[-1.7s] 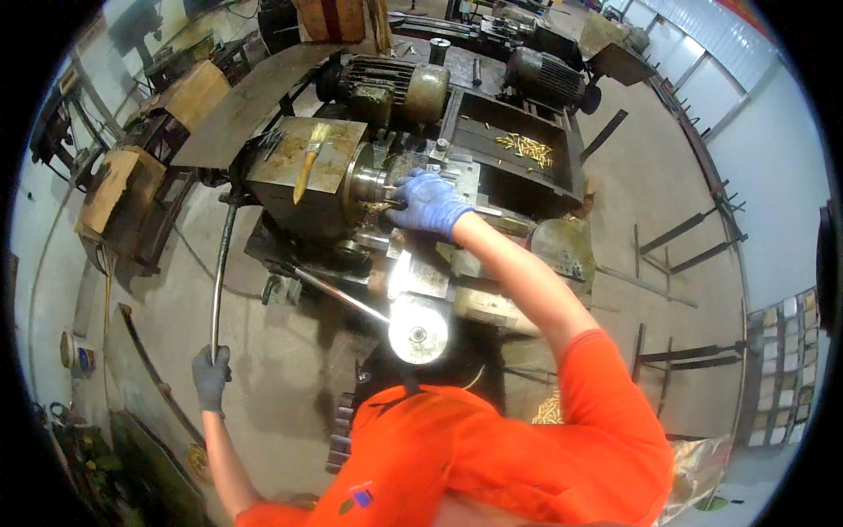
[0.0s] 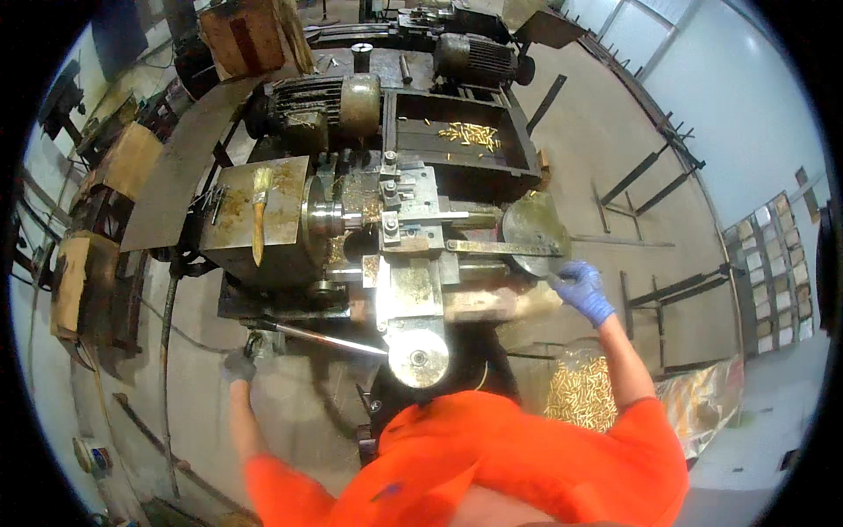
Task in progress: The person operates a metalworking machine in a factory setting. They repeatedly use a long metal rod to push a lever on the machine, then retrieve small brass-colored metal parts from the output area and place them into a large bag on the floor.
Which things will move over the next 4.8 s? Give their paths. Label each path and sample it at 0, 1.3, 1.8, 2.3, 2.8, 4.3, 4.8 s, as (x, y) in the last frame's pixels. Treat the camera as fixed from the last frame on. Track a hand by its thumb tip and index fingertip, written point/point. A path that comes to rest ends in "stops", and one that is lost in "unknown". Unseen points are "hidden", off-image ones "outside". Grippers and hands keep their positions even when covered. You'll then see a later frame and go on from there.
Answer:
chrome lever with black grip: (327, 340) (309, 347) (308, 346) (310, 345) (301, 351) (314, 411) (316, 408)
steel lever on a round disc: (616, 241) (597, 291) (597, 309) (598, 313) (587, 303) (603, 285) (605, 292)
steel tool slide with bolted clamps: (411, 208) (403, 213) (401, 216) (407, 216) (410, 216) (418, 226) (418, 226)
left hand: (243, 356)/(239, 354) (248, 300)/(246, 301) (242, 297)/(238, 299) (245, 297)/(242, 300) (241, 306)/(238, 307) (263, 411)/(266, 414) (265, 408)/(271, 414)
right hand: (545, 277)/(553, 274) (613, 313)/(620, 315) (625, 347)/(633, 352) (625, 355)/(631, 358) (592, 314)/(601, 310) (642, 309)/(647, 311) (641, 319)/(648, 321)

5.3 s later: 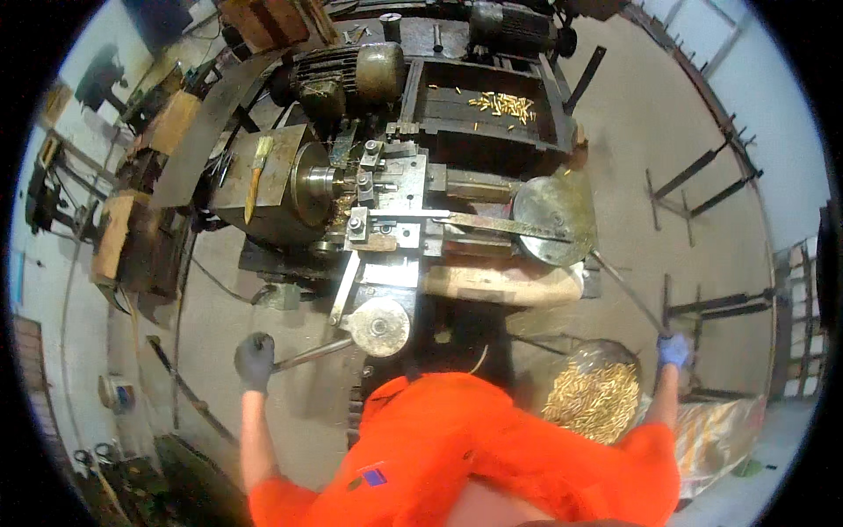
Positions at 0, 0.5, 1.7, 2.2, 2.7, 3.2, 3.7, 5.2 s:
steel lever on a round disc: (630, 292) (635, 291) (632, 293) (631, 295) (630, 300) (631, 303) (630, 305) (625, 316)
steel tool slide with bolted clamps: (391, 200) (404, 194) stops
left hand: (270, 339)/(269, 340) (303, 324)/(301, 325) (302, 322)/(300, 321) stops
right hand: (663, 337)/(671, 341) (663, 336)/(670, 343) (658, 347)/(667, 351) (656, 347)/(665, 356) (652, 350)/(663, 358) (652, 356)/(661, 363) (649, 361)/(658, 369) (639, 380)/(647, 386)

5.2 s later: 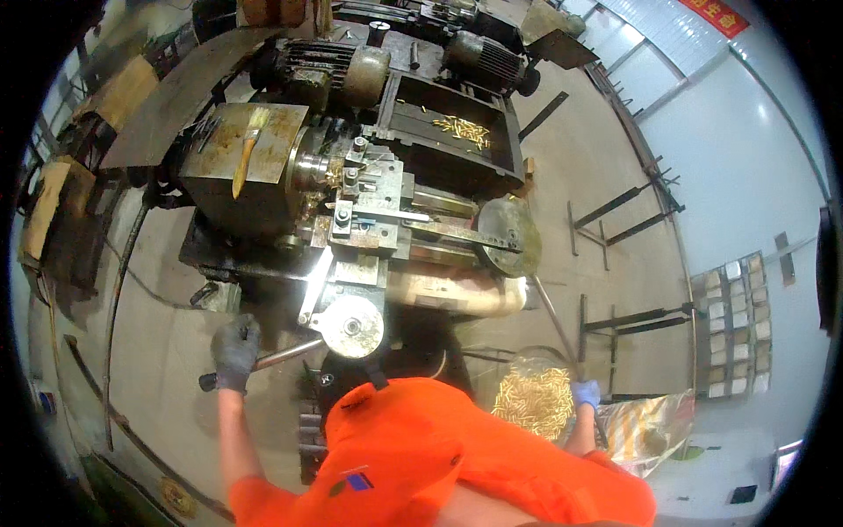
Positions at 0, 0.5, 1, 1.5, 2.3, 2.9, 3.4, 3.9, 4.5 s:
chrome lever with black grip: (278, 357) (264, 360) (270, 368) (294, 412) (297, 402) (304, 400) stops
steel lever on a round disc: (557, 327) (550, 318) (564, 246) (564, 260) (555, 283) (554, 299) stops
steel tool slide with bolted clamps: (371, 198) (364, 199) (365, 206) (351, 233) (347, 225) (350, 214) stops
curly brass shaving: hidden hidden hidden hidden hidden (322, 200) (324, 204) (262, 263) hidden
left hand: (254, 325)/(250, 319) (221, 335)/(218, 332) (223, 366)/(224, 371) (262, 431)/(271, 442) (266, 416)/(270, 430) (321, 216)/(312, 225) (332, 204)/(322, 213) (227, 297)/(220, 301) (259, 340)/(253, 340)
right hand: (575, 381)/(583, 387) (552, 328)/(565, 325) (569, 248)/(577, 242) (569, 256)/(577, 261) (567, 288)/(575, 296) (559, 306)/(569, 314) (558, 306)/(567, 314) (559, 307)/(568, 314) (580, 333)/(588, 339)

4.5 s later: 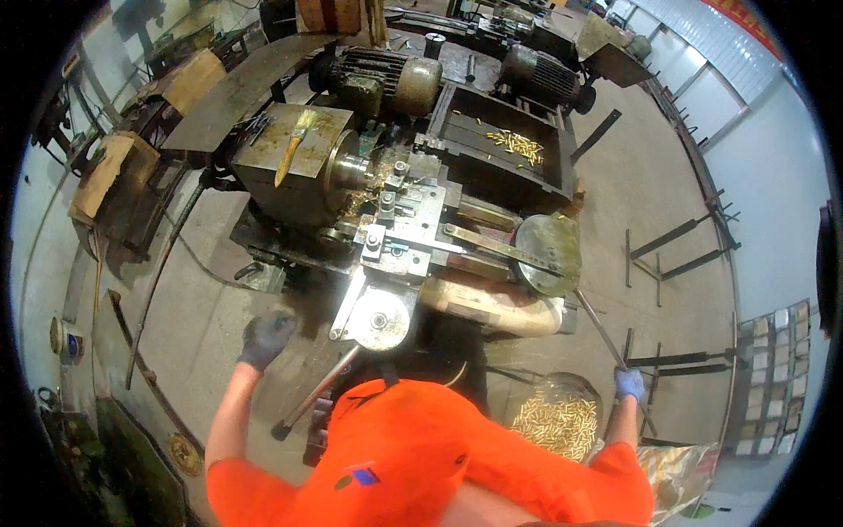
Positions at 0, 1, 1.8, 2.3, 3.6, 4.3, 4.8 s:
chrome lever with black grip: (320, 387) (331, 372) (335, 371) (334, 372) (320, 389) (304, 286) (297, 286)
steel lever on a round disc: (602, 329) (600, 339) (598, 348) (596, 352) (599, 256) (592, 322) (577, 345)
steel tool slide with bolted clamps: (406, 220) (406, 217) (407, 220) (409, 221) (411, 232) (413, 188) (405, 183)
left hand: (293, 325)/(287, 324) (343, 382)/(338, 372) (343, 383)/(334, 375) (345, 383)/(336, 379) (266, 389)/(273, 399) (262, 224)/(261, 229) (256, 225)/(256, 227)
right hand: (618, 368)/(626, 376) (621, 389)/(628, 397) (614, 401)/(620, 408) (610, 407)/(617, 414) (605, 256)/(614, 253) (592, 330)/(604, 339) (570, 353)/(584, 360)

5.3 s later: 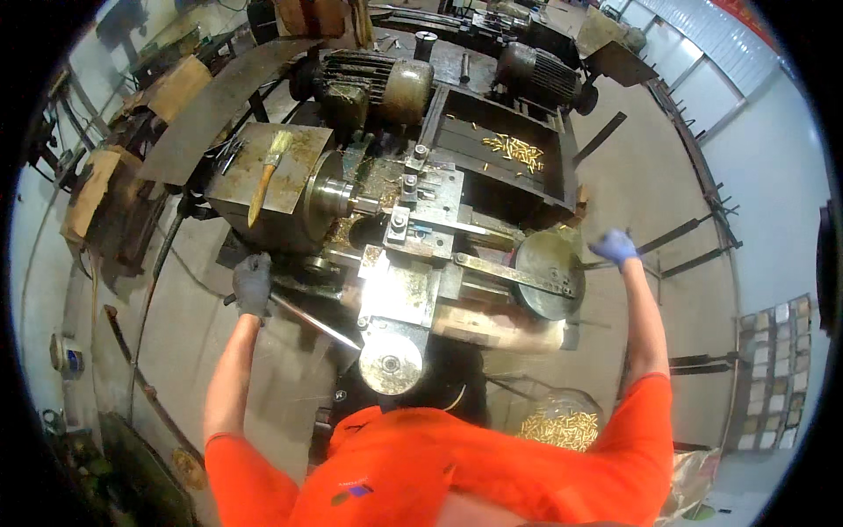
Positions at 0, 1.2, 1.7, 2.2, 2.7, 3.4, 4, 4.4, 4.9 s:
long curved steel lever: (146, 307) (146, 307) (146, 307) (146, 307) (146, 307) (153, 280) (151, 283) (144, 287) (187, 267)
chrome lever with black grip: (311, 319) (307, 318) (304, 302) stops
steel lever on a round disc: (606, 263) (626, 259) stops
curly brass shaving: hidden (404, 194) (539, 209) hidden hidden hidden hidden hidden hidden
left hand: (268, 251)/(266, 255) (274, 248)/(275, 251) (254, 267)/(256, 265) (252, 283)/(250, 281) (239, 295)/(234, 294) (137, 302)/(140, 309) (136, 299)/(141, 310) (131, 295)/(136, 308) (186, 324)/(186, 340)
right hand: (598, 254)/(606, 253) (440, 189)/(447, 171) (555, 236)/(559, 230) (571, 371)/(578, 373) (576, 345)/(578, 344) (534, 301)/(535, 306) (481, 376)/(476, 384) (508, 289)/(513, 288) (348, 203)/(373, 189)

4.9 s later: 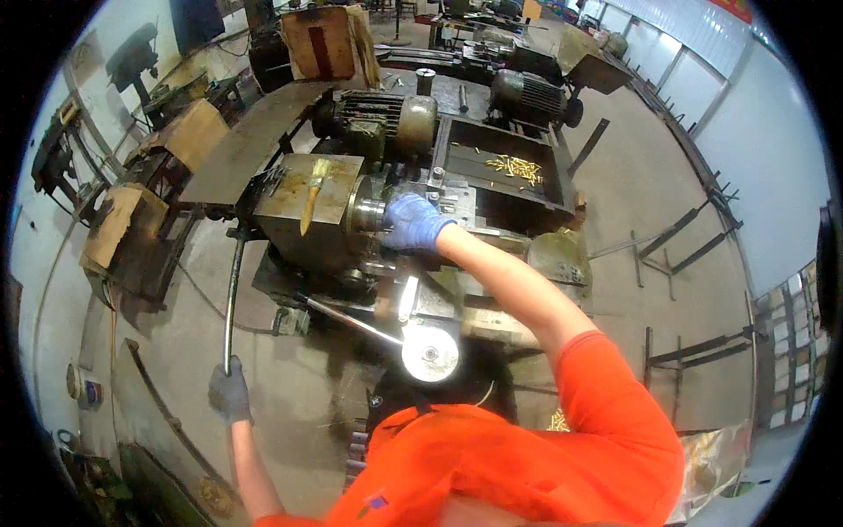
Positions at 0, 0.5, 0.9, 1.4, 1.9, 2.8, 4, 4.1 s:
long curved steel lever: (230, 303) (234, 338) stops
left hand: (229, 358)/(228, 375) (301, 356)/(303, 344) (464, 311)/(450, 327) (457, 335)/(461, 343) (469, 338)/(461, 347) (463, 349)/(479, 340) (293, 245)/(282, 229) (301, 225)/(286, 208)
right hand: (381, 235)/(399, 222) (433, 316)/(431, 297) (466, 353)/(465, 334) (476, 354)/(469, 343) (475, 354)/(470, 344) (469, 369)/(462, 346) (519, 200)/(528, 186) (498, 252)/(505, 237)

